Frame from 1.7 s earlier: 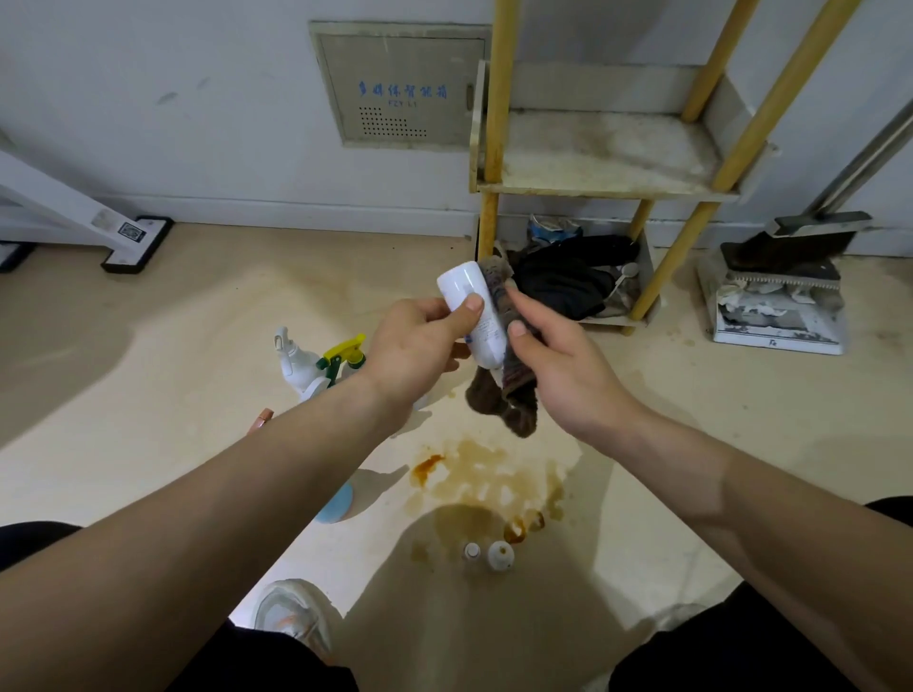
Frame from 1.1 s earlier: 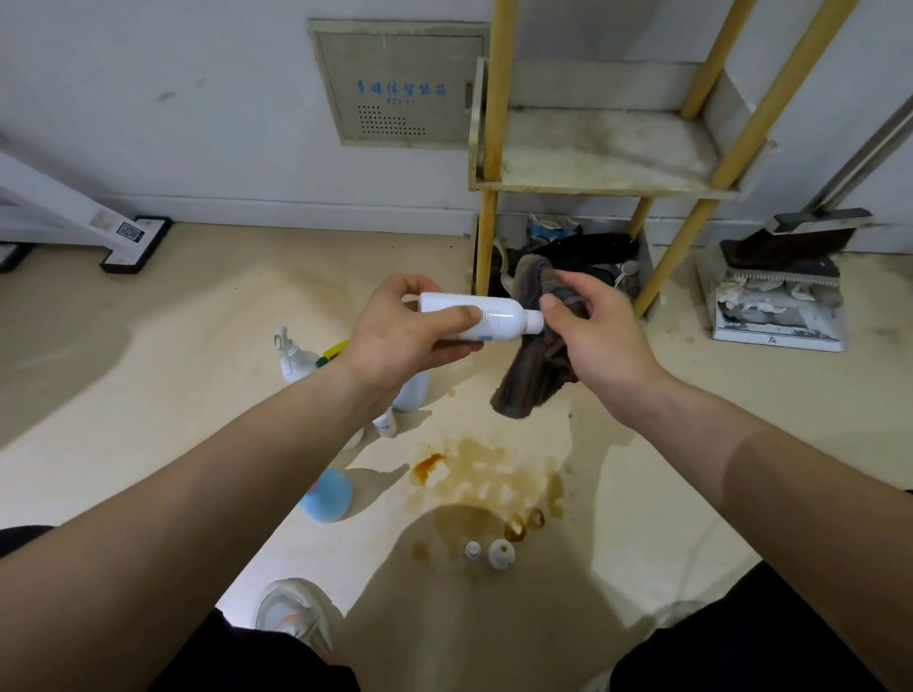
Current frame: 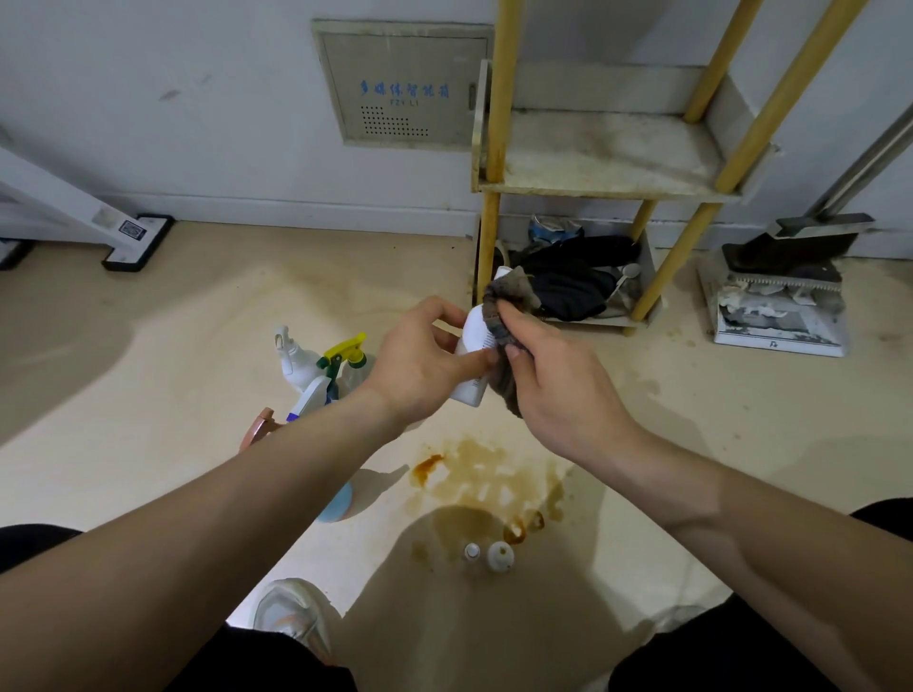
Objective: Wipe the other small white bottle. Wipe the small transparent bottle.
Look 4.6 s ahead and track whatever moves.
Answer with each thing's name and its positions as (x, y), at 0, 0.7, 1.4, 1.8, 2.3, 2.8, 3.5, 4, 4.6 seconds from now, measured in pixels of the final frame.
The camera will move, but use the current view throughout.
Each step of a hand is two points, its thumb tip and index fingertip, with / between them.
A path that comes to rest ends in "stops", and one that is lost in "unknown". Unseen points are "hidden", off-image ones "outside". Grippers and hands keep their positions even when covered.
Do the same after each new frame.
small white spray bottle: (476, 347) (483, 333) (483, 342) (438, 366) (347, 429) (362, 449) (367, 445) stops
dark striped cloth: (511, 328) (520, 337) (503, 378) (469, 392) (419, 436) (457, 441) (469, 417) (505, 435) (584, 506)
left hand: (496, 353)/(467, 329) (481, 337)/(481, 307) (484, 365)/(476, 321) (487, 383)/(458, 350) (356, 431)/(335, 396) (355, 440)/(356, 432) (362, 431)/(366, 425) (405, 466)/(404, 446) (473, 553)/(477, 540)
right hand: (515, 343)/(499, 291) (519, 330)/(501, 290) (507, 348)/(479, 328) (465, 360)/(431, 345) (424, 409)/(399, 422) (459, 424)/(446, 430) (473, 396)/(460, 405) (511, 410)/(494, 416) (584, 479)/(572, 488)

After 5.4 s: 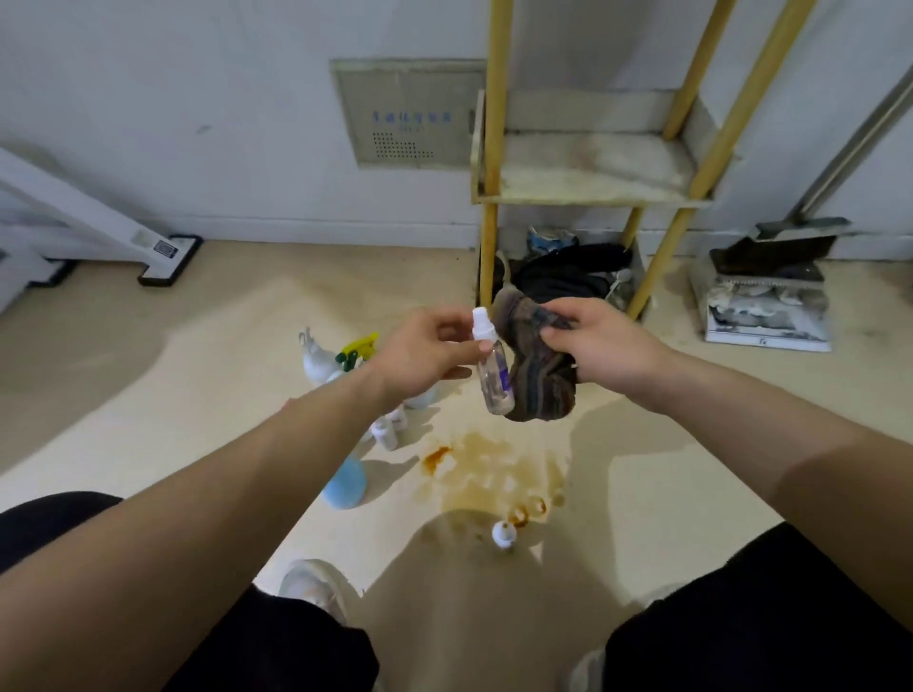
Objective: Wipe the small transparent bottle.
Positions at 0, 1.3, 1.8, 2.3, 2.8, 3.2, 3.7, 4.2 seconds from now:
small transparent spray bottle: (492, 367) (466, 307) (479, 309) (462, 295) (454, 292) (469, 299) (473, 314) (473, 328)
dark striped cloth: (536, 357) (472, 358) (479, 358) (483, 320) (493, 294) (493, 303) (505, 292) (504, 305)
left hand: (488, 349)/(491, 337) (443, 260)/(447, 286) (467, 303)/(461, 289) (464, 287)/(454, 273) (472, 307)/(452, 283) (480, 312)/(474, 286) (463, 297)/(477, 333) (480, 318)/(485, 331)
right hand: (540, 328)/(516, 329) (485, 301)/(459, 296) (495, 308)/(466, 295) (483, 310)/(461, 272) (510, 276)/(488, 257) (494, 296)/(482, 267) (503, 291)/(496, 257) (498, 275)/(494, 262)

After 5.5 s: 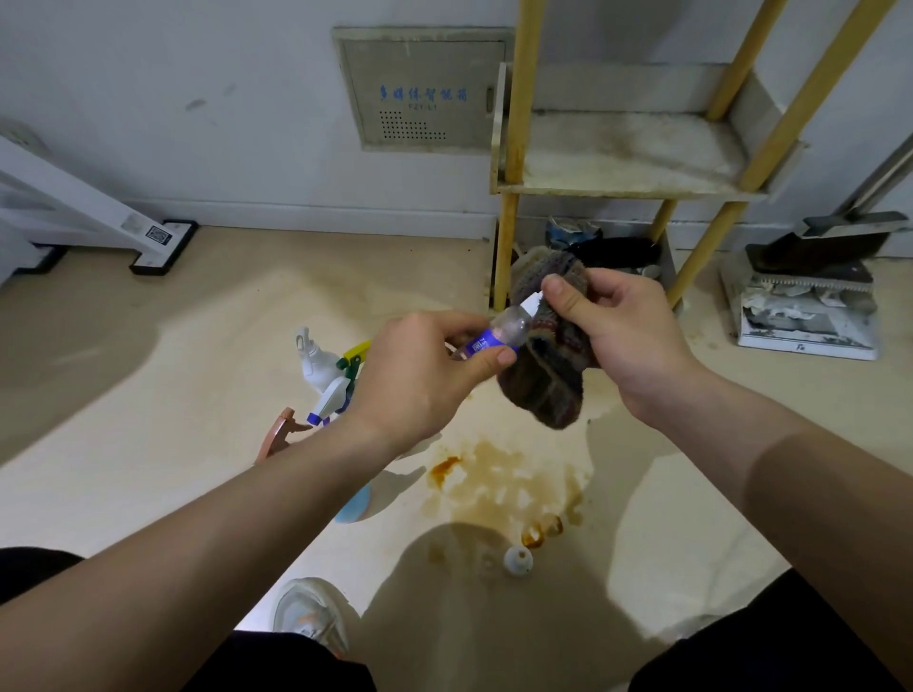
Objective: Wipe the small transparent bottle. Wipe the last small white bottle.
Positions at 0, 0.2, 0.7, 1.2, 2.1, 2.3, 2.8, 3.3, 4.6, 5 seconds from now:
small transparent spray bottle: (499, 332) (499, 355) (475, 299) (455, 345) (419, 365) (388, 378) (369, 448) hidden (373, 467) (373, 467)
small white spray bottle with blue and red label: (518, 561) (518, 561) (518, 561) (518, 561) (518, 561) (518, 561) (518, 561) (518, 561) (525, 555) (542, 528)
dark striped cloth: (548, 340) (553, 343) (501, 318) (485, 370) (467, 409) (473, 410) (492, 442) (473, 428) (614, 495) (593, 471)
left hand: (511, 346)/(500, 338) (519, 367)/(497, 343) (469, 319)/(483, 307) (471, 314)/(466, 325) (415, 347)/(406, 340) (389, 355)/(377, 351) (361, 444)/(371, 435) (362, 448)/(363, 445) (524, 565)/(527, 542) (552, 535)/(543, 511)
right hand: (547, 276)/(536, 289) (555, 265)/(539, 302) (501, 324)/(477, 292) (480, 364)/(453, 328) (481, 386)/(459, 391) (477, 380)/(464, 380) (485, 412)/(478, 412) (478, 406)/(467, 405) (623, 468)/(610, 470) (598, 450)/(579, 429)

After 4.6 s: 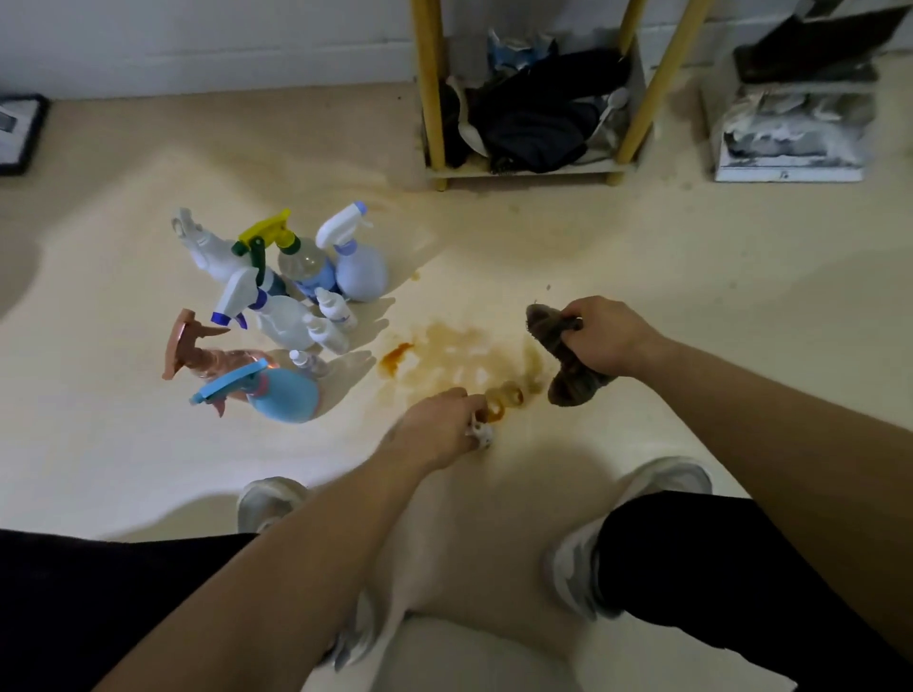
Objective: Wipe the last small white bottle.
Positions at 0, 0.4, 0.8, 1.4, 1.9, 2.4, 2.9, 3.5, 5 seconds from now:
small white spray bottle with blue and red label: (479, 429) (491, 401) (463, 305) (399, 168) (400, 140) (406, 135) (430, 167) (400, 139) (398, 160)
dark striped cloth: (566, 358) (539, 334) (488, 269) (448, 110) (407, 158) (405, 62) (454, 144) (421, 234) (420, 120)
left hand: (478, 438)/(481, 417) (501, 406)/(492, 384) (479, 293)/(459, 276) (366, 98)/(380, 89) (352, 69)/(380, 60) (381, 67)/(380, 74) (379, 77)/(405, 87) (343, 55)/(363, 39) (360, 78)/(390, 86)
right hand: (575, 328)/(562, 332) (542, 310)/(523, 290) (490, 246)/(448, 223) (479, 53)/(432, 31) (399, 97)/(356, 63) (388, 78)/outside (433, 68)/(384, 68) (429, 117)/(388, 114) (393, 116)/(374, 87)

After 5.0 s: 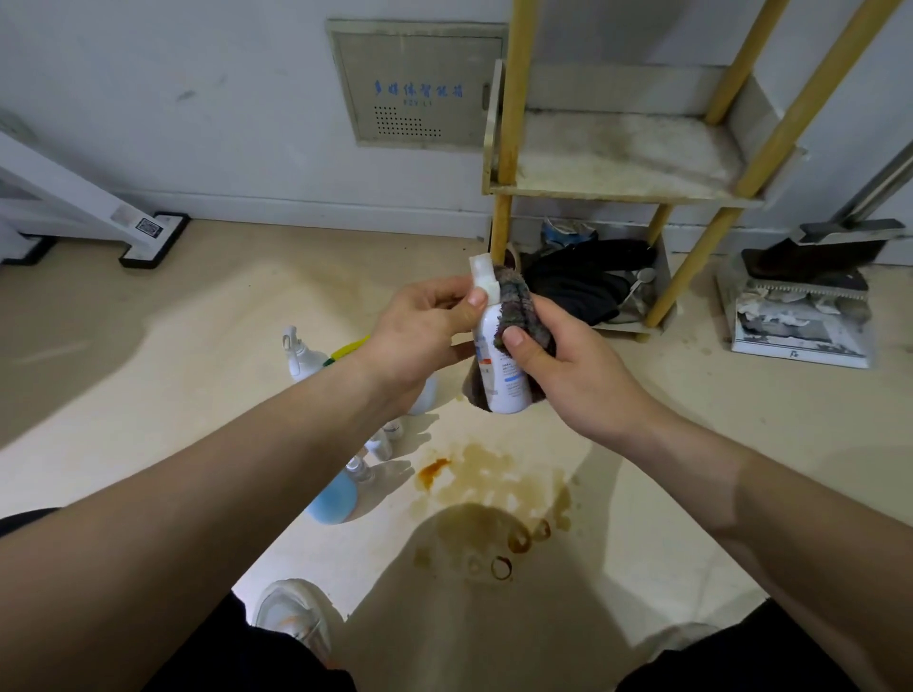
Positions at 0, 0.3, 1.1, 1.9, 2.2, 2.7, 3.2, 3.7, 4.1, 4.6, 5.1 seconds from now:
small white spray bottle with blue and red label: (498, 347) (505, 367) (503, 352) (506, 324) (512, 332) (504, 343) (486, 352) (489, 332) (471, 325) (492, 333) (498, 353)
dark striped cloth: (521, 328) (523, 289) (533, 296) (531, 349) (508, 398) (515, 370) (517, 343) (502, 392) (493, 342) (514, 375) (530, 321)
left hand: (482, 295)/(500, 299) (502, 314)/(522, 309) (494, 302)/(528, 289) (478, 269)/(476, 268) (480, 287)/(484, 269) (488, 283)/(491, 290) (490, 273)/(487, 301) (463, 275)/(470, 284) (455, 274)/(471, 290) (483, 312)/(483, 294) (512, 335)/(520, 306)
right hand: (505, 326)/(490, 301) (518, 303)/(505, 276) (528, 290)/(505, 259) (531, 297)/(504, 303) (522, 312)/(491, 309) (504, 322)/(489, 307) (487, 338)/(478, 296) (504, 324)/(481, 290) (492, 337)/(482, 277) (517, 322)/(490, 302) (530, 311)/(516, 271)

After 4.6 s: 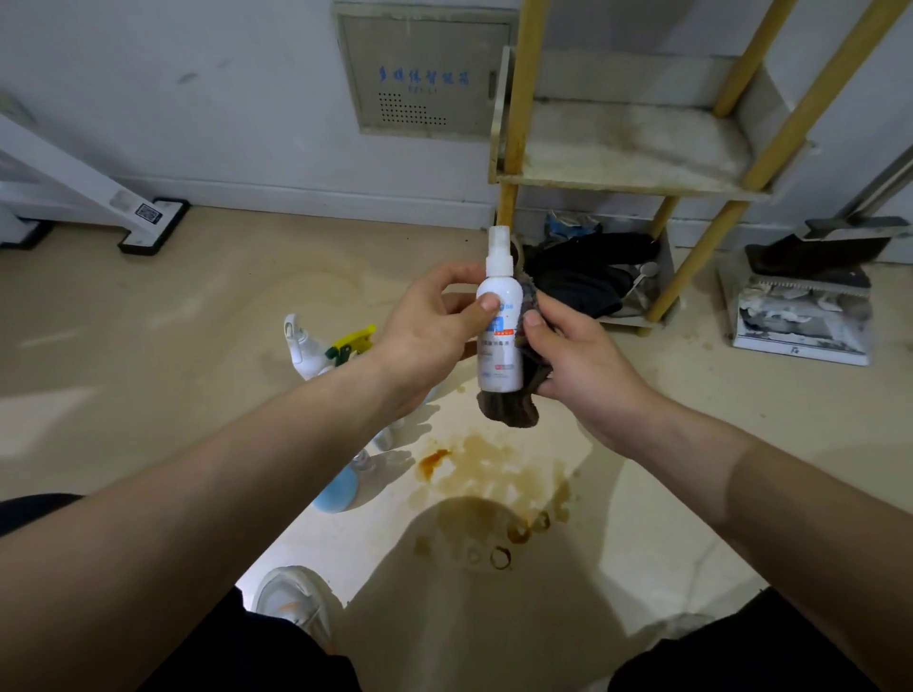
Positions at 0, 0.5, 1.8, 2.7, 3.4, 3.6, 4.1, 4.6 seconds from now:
small white spray bottle with blue and red label: (499, 321) (505, 341) (497, 311) (489, 318) (461, 305) (454, 296) (469, 304) (497, 318)
dark striped cloth: (521, 364) (538, 309) (514, 359) (504, 363) (511, 350) (500, 381) (505, 351) (526, 344)
left hand: (491, 300)/(490, 282) (520, 323)/(528, 295) (479, 299)/(484, 273) (487, 311)/(493, 297) (470, 291)/(464, 292) (448, 274)/(449, 285) (464, 278)/(440, 280) (500, 351)/(495, 280)
right hand: (525, 310)/(497, 290) (539, 300)/(525, 259) (519, 317)/(503, 283) (509, 329)/(498, 289) (500, 329)/(490, 295) (515, 334)/(499, 308) (521, 305)/(511, 268) (543, 292)/(527, 275)

